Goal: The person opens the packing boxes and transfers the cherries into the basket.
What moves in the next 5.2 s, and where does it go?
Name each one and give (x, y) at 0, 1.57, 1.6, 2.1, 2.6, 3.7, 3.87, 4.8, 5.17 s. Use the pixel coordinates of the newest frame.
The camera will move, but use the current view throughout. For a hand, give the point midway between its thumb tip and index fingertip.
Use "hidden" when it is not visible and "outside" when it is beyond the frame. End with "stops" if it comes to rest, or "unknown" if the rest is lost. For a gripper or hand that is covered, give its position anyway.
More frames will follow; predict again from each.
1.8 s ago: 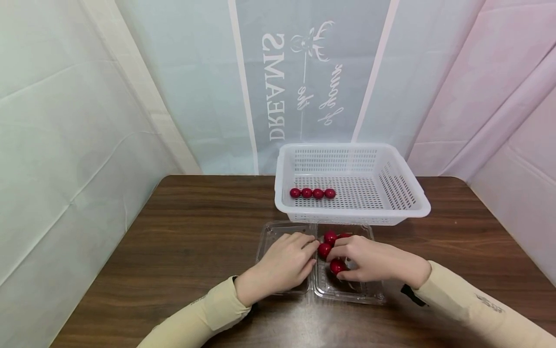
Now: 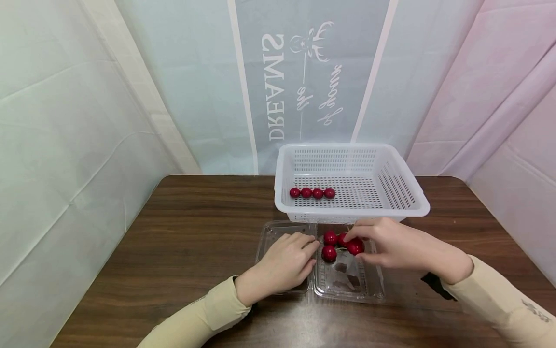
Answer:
red cherry: (355, 246) (355, 215) (354, 215) (352, 206) (351, 198) (342, 184) (339, 181) (333, 179) (335, 181)
right hand: (358, 252) (356, 220) (356, 219) (355, 211) (354, 201) (345, 187) (343, 185) stops

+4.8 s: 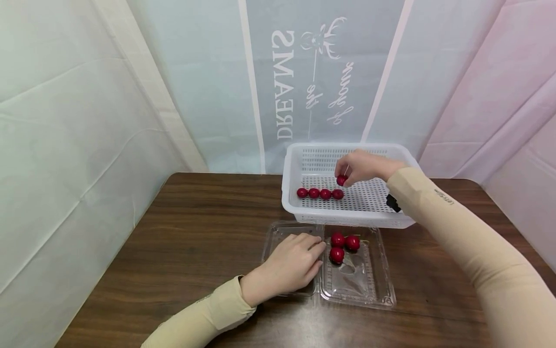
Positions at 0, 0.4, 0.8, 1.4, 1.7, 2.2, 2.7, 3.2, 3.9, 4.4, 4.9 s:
red cherry: (342, 180) (344, 181) (347, 184) (350, 188) (350, 190) (352, 192) stops
right hand: (347, 183) (349, 184) (353, 186) (355, 191) (356, 193) (356, 195) (355, 196) (354, 196) (352, 190) (354, 182) (358, 184)

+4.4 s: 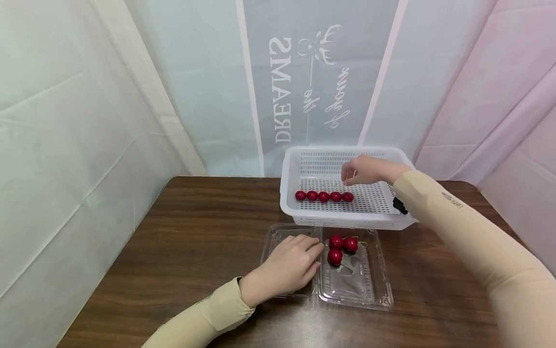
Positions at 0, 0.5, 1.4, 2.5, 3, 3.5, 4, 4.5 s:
right hand: (351, 184) (354, 186) (362, 198) (362, 236) (360, 245) (357, 248) (354, 246) (350, 248)

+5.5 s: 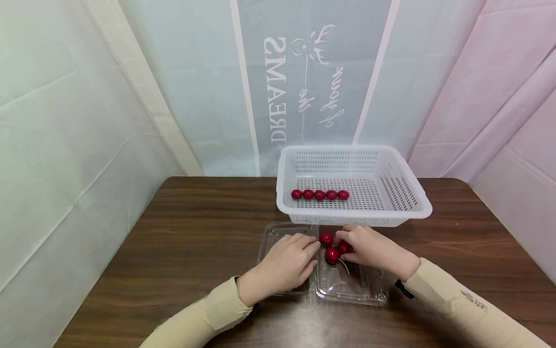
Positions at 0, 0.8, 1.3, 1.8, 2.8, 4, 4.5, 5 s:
red cherry: (345, 247) (346, 250) (347, 249) (348, 249) (352, 243) (355, 231) (354, 222) (352, 212)
right hand: (346, 253) (347, 256) (348, 254) (348, 252) (355, 247) (358, 235) (357, 225) (355, 216)

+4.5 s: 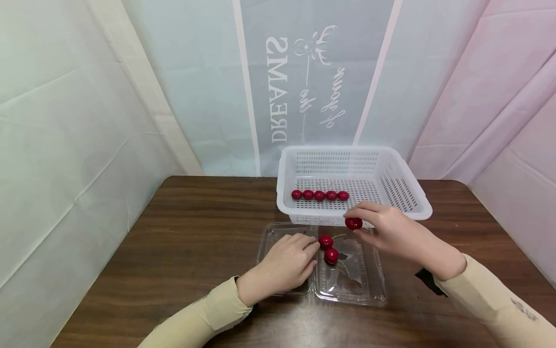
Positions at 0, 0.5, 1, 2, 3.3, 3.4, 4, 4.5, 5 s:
red cherry: (354, 222) (353, 213) (353, 205) (352, 182) (348, 168) (348, 167) (348, 166) (348, 169) (349, 173)
right hand: (357, 226) (355, 216) (353, 208) (355, 186) (351, 171) (351, 171) (350, 169) (350, 172) (351, 177)

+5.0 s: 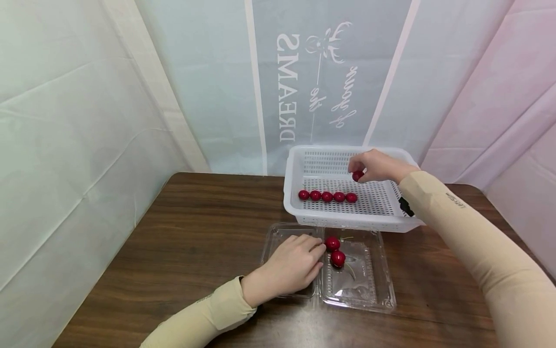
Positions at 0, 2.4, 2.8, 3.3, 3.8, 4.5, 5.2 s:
red cherry: (359, 175) (362, 197) (362, 198) stops
right hand: (360, 179) (365, 199) (364, 199) (364, 196) (363, 195) (363, 190) (368, 180)

